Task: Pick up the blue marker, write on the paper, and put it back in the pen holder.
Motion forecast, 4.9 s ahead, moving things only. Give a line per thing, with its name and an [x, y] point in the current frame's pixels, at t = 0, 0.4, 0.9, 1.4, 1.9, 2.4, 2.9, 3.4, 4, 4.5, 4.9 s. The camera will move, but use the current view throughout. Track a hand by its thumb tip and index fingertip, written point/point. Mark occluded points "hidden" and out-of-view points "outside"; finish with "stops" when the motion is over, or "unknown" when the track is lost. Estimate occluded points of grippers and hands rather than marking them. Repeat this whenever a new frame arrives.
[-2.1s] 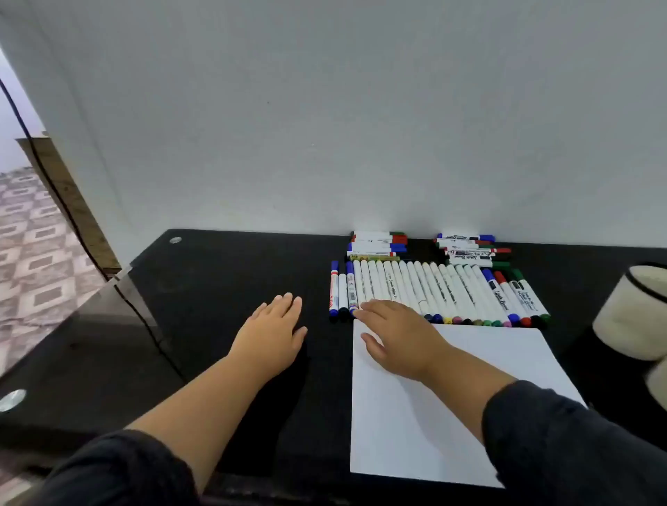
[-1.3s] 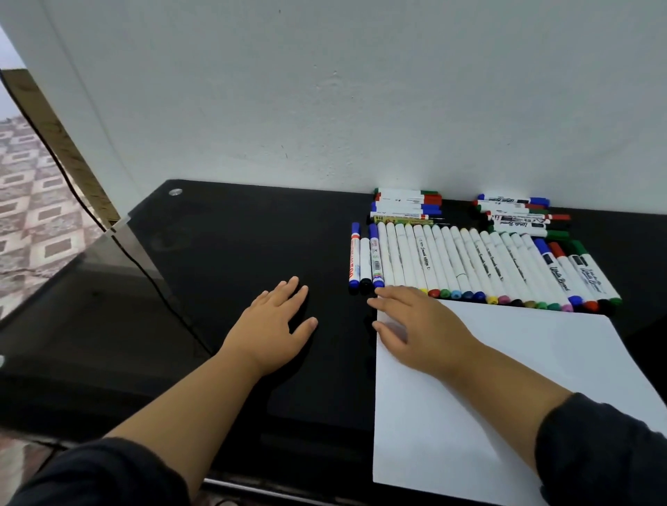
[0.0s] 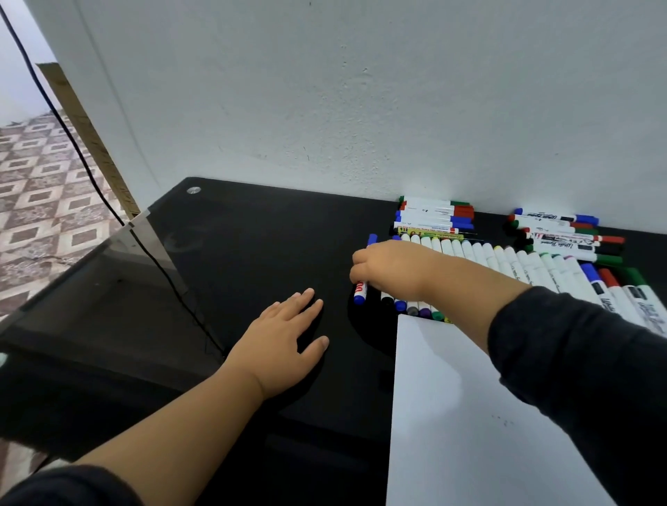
blue marker with red band: [365, 270] [391, 268] [503, 346] [541, 375] [553, 372] [557, 375] [559, 377] [553, 374] [548, 374] [544, 375] [595, 370]
blue marker cap: [372, 240] [368, 257] [431, 364] [472, 397] [490, 392] [490, 402] [492, 407] [492, 399] [489, 405] [482, 411] [497, 447]
left hand: [328, 328]/[325, 285] [325, 331]/[320, 290] [391, 345]/[384, 310] [473, 397]/[464, 371] [502, 392]/[478, 367] [496, 398]/[482, 386] [492, 403]/[487, 406] [500, 394]/[489, 397] [494, 403]/[483, 421] [509, 418]/[475, 399] [501, 443]/[499, 480]
right hand: [376, 276]/[346, 275] [392, 280]/[385, 263] [523, 324]/[520, 316] [527, 354]/[504, 368] [536, 342]/[523, 378] [534, 348]/[519, 377] [528, 351]/[515, 375] [531, 346]/[519, 373] [519, 346]/[507, 369] [522, 347]/[516, 377] [562, 346]/[557, 364]

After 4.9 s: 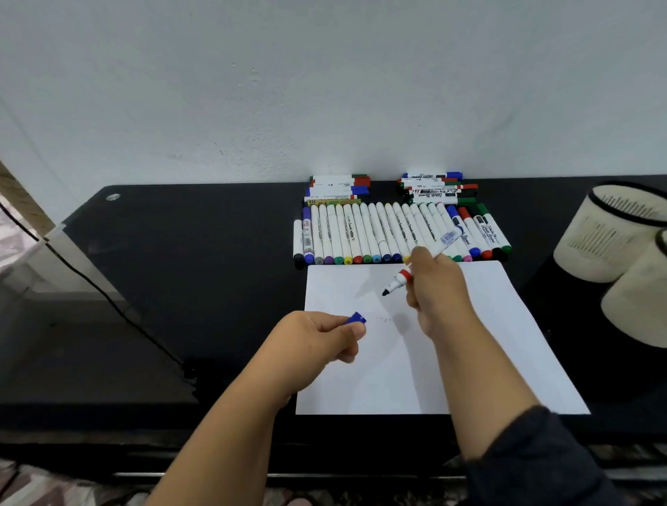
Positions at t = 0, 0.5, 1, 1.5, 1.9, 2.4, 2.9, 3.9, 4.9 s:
blue marker with red band: [422, 262] [423, 247] [367, 239] [355, 247] [357, 247] [360, 248] [363, 246] [372, 241] [355, 244]
blue marker cap: [355, 319] [296, 275] [281, 261] [286, 262] [285, 263] [287, 262] [287, 262] [299, 272] [311, 268]
left hand: [363, 320]/[364, 344] [311, 272]/[295, 257] [290, 257]/[279, 245] [292, 260]/[285, 248] [291, 260]/[284, 248] [294, 261]/[288, 248] [294, 261]/[287, 248] [308, 274]/[303, 257] [321, 272]/[317, 257]
right hand: [408, 254]/[403, 266] [383, 233]/[390, 242] [342, 233]/[350, 246] [332, 240]/[344, 253] [337, 242]/[349, 253] [342, 245]/[352, 253] [346, 249]/[356, 253] [347, 243]/[363, 247] [330, 243]/[346, 250]

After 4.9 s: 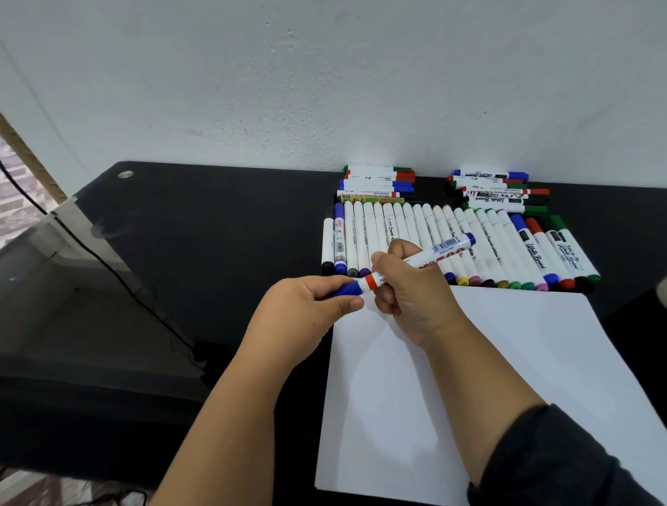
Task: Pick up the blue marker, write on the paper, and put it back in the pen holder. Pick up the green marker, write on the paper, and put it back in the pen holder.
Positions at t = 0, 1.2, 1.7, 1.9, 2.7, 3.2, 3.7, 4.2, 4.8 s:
blue marker with red band: [409, 263] [405, 261] [599, 243] outside outside outside outside stops
blue marker cap: [348, 290] [356, 283] [582, 250] outside outside outside outside stops
green whiteboard marker: [575, 248] [575, 248] [575, 248] [575, 248] [575, 248] [575, 248] [575, 248] [575, 245] [611, 252]
green marker cap: [558, 222] [558, 222] [558, 222] [558, 222] [558, 222] [558, 222] [558, 222] [557, 222] [589, 225]
left hand: [358, 293]/[353, 271] [373, 284]/[360, 258] [580, 258]/[543, 231] [580, 300]/[548, 266] [557, 332]/[540, 286] stops
right hand: [372, 256]/[394, 269] [439, 255]/[465, 233] [649, 241]/[635, 212] outside outside outside outside [603, 279]/[581, 251] [630, 278]/[646, 277]

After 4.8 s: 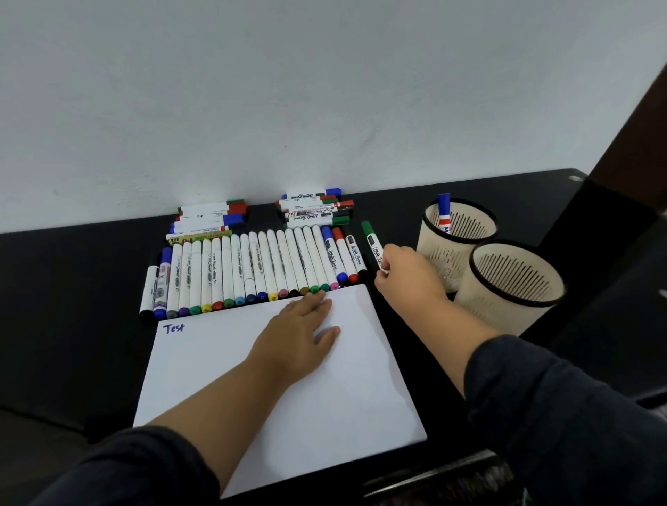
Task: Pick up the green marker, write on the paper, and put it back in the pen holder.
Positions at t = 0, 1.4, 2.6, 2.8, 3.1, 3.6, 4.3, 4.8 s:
green whiteboard marker: [375, 247] [279, 334] [256, 340] [248, 340] [307, 308] [249, 305] [209, 307] [211, 304]
green marker cap: [367, 227] [251, 360] [232, 368] [228, 372] [185, 391] [134, 337] [142, 332] [140, 332]
left hand: [338, 320]/[329, 287] [242, 374]/[238, 378] [220, 384]/[228, 373] [211, 396]/[222, 395] [171, 410]/[178, 390] [113, 350]/[103, 321] [113, 339]/[113, 319] [111, 341]/[112, 321]
right hand: [380, 266]/[386, 264] [267, 318]/[254, 340] [236, 337]/[226, 359] [228, 339]/[217, 361] [286, 310]/[275, 323] [199, 304]/[206, 321] [173, 305]/[185, 321] [177, 305]/[187, 321]

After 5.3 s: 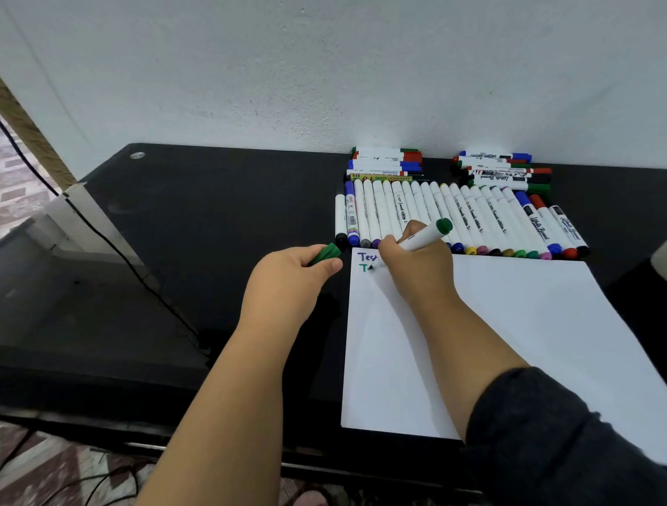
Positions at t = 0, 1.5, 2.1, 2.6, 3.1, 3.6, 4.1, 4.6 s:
green whiteboard marker: [414, 242] [439, 226] [463, 259] [460, 267] [459, 267] [503, 231] outside outside
green marker cap: [327, 254] [340, 264] [403, 282] [402, 283] [404, 282] [451, 256] outside outside
left hand: [335, 251]/[327, 232] [353, 266]/[347, 249] [421, 292]/[422, 266] [423, 293]/[423, 272] [424, 289]/[429, 272] [475, 257]/[458, 243] [599, 233]/[540, 196] [545, 274]/[507, 227]
right hand: [392, 237]/[408, 250] [412, 228]/[431, 232] [429, 236]/[449, 260] [442, 255]/[469, 270] [441, 250]/[452, 264] [508, 259]/[504, 209] outside outside

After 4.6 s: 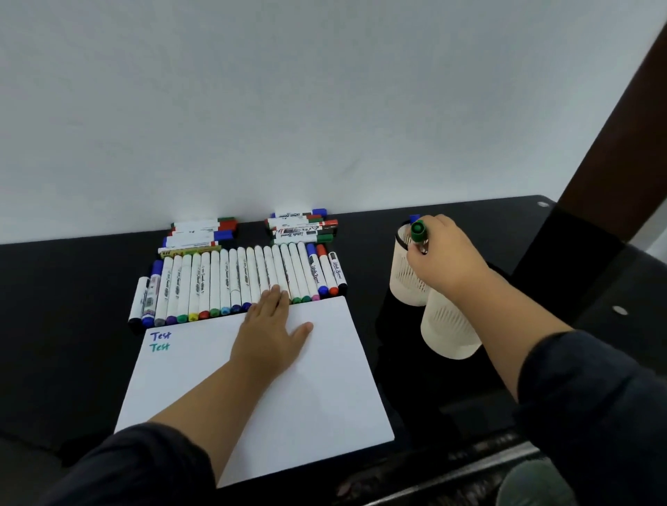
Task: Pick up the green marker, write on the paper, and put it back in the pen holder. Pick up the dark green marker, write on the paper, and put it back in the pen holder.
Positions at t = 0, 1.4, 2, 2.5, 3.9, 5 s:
dark green whiteboard marker: [302, 239] [302, 239] [302, 239] [293, 239] [234, 287] [182, 350]
left hand: [307, 315]/[282, 281] [277, 300]/[255, 265] [269, 310]/[253, 269] [272, 304]/[252, 266] [230, 330]/[238, 324] [155, 394]/[160, 417]
right hand: [414, 239]/[413, 237] [364, 222]/[367, 217] [310, 237]/[302, 231] [315, 234]/[303, 230] [228, 294]/[229, 300] [166, 341]/[168, 369]

